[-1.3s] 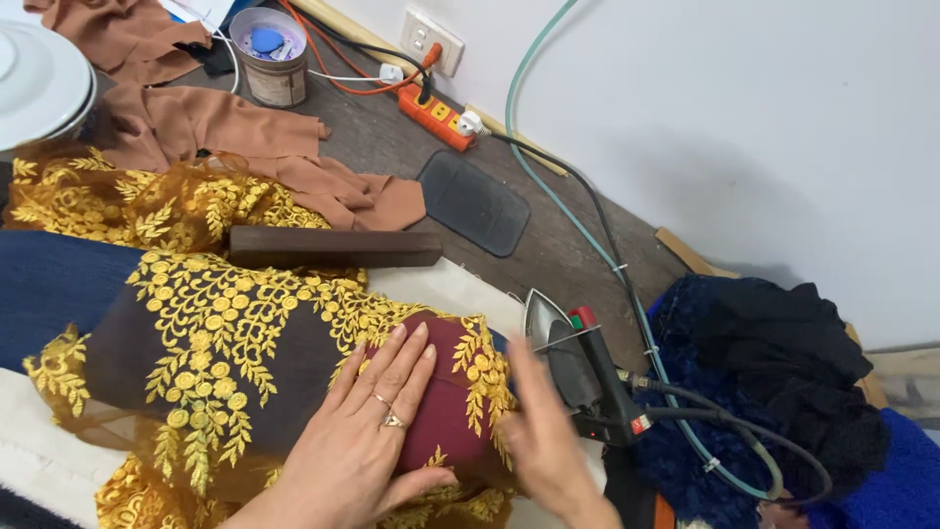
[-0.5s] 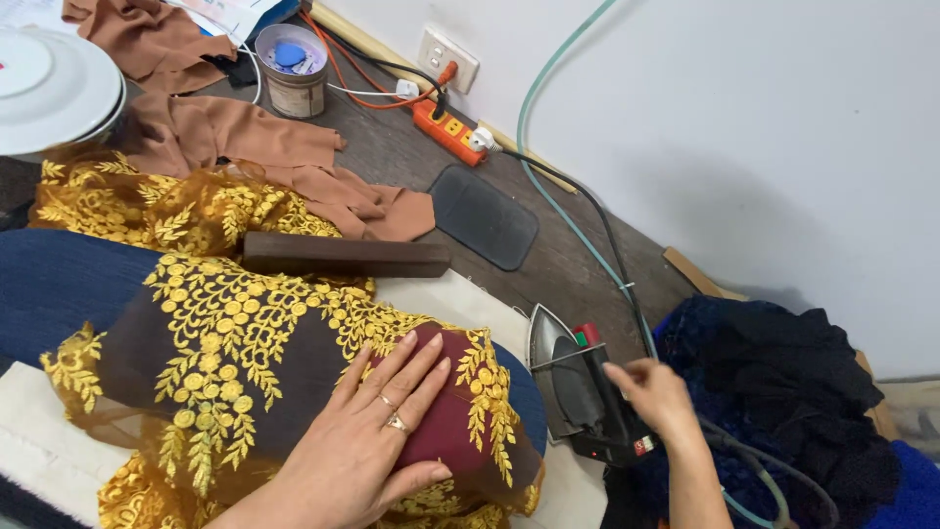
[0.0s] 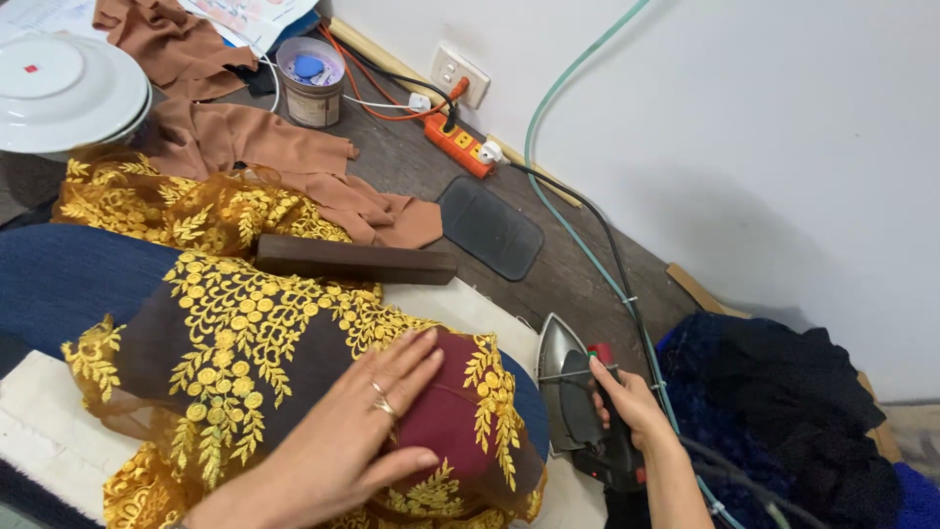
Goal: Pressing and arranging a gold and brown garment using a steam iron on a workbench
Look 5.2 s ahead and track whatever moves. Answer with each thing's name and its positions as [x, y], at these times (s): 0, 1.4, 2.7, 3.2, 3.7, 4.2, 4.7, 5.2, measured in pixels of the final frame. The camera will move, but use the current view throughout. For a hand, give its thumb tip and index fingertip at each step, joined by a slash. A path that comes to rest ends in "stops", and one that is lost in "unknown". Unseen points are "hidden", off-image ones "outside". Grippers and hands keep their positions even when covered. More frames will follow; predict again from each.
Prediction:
steam iron: [585, 404] [662, 499] [451, 471] [567, 439] [675, 519] [548, 423] [640, 491] [552, 322]
dark wooden clapper block: [355, 260] [355, 260] [355, 260] [355, 260] [355, 260] [361, 262] [373, 226] [480, 332]
left hand: [441, 457]/[444, 353] [374, 484]/[353, 377] [267, 482]/[280, 411] [269, 483]/[283, 412] [307, 423]/[309, 342] [351, 286]/[355, 249] [367, 249]/[374, 210] [455, 381]/[476, 329]
right hand: [589, 361]/[591, 389] [683, 468]/[694, 494] [420, 501]/[517, 484] [569, 357]/[643, 424] [702, 465]/[761, 521] [552, 368]/[609, 420] [656, 435]/[694, 519] [549, 290]/[574, 333]

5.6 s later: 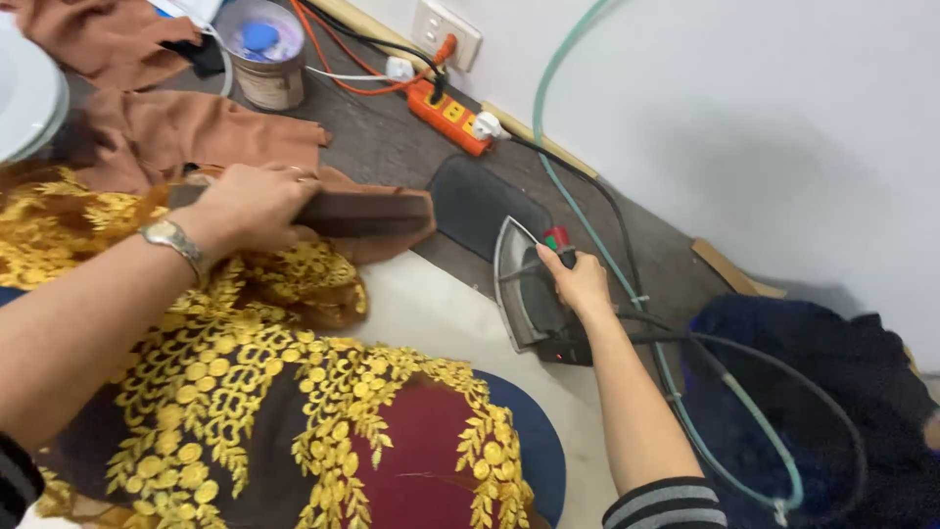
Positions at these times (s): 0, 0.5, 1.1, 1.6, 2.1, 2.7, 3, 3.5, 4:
gold embroidered brown lace garment: [264, 433] [264, 433] outside outside outside outside outside outside outside
dark wooden clapper block: [305, 210] [306, 223] [306, 244] stops
round magenta pressing pad: [419, 453] [419, 453] [419, 453] [419, 453] [429, 514] outside outside stops
left hand: [311, 241]/[314, 192] [344, 244]/[344, 208] [425, 384]/[413, 377] outside outside outside outside outside [380, 444]/[385, 386]
right hand: [537, 248]/[555, 286] [534, 451]/[507, 423] outside [572, 498]/[544, 463] outside/[431, 419] outside outside/[579, 522] outside [558, 499]/[557, 499]

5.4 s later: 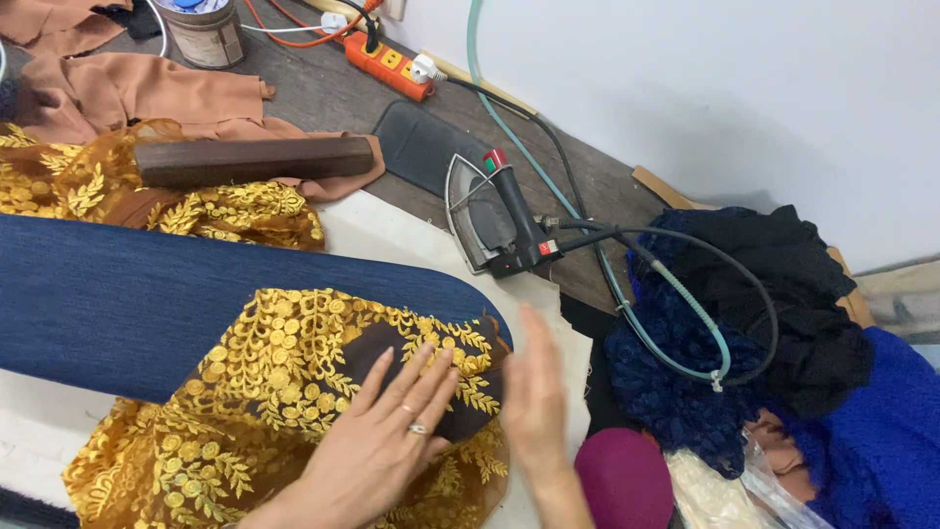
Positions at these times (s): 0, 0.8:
gold embroidered brown lace garment: [301, 397] [296, 377]
left hand: [450, 443]/[459, 372] [433, 450]/[431, 370]
right hand: [515, 358]/[523, 313] [460, 338]/[467, 290]

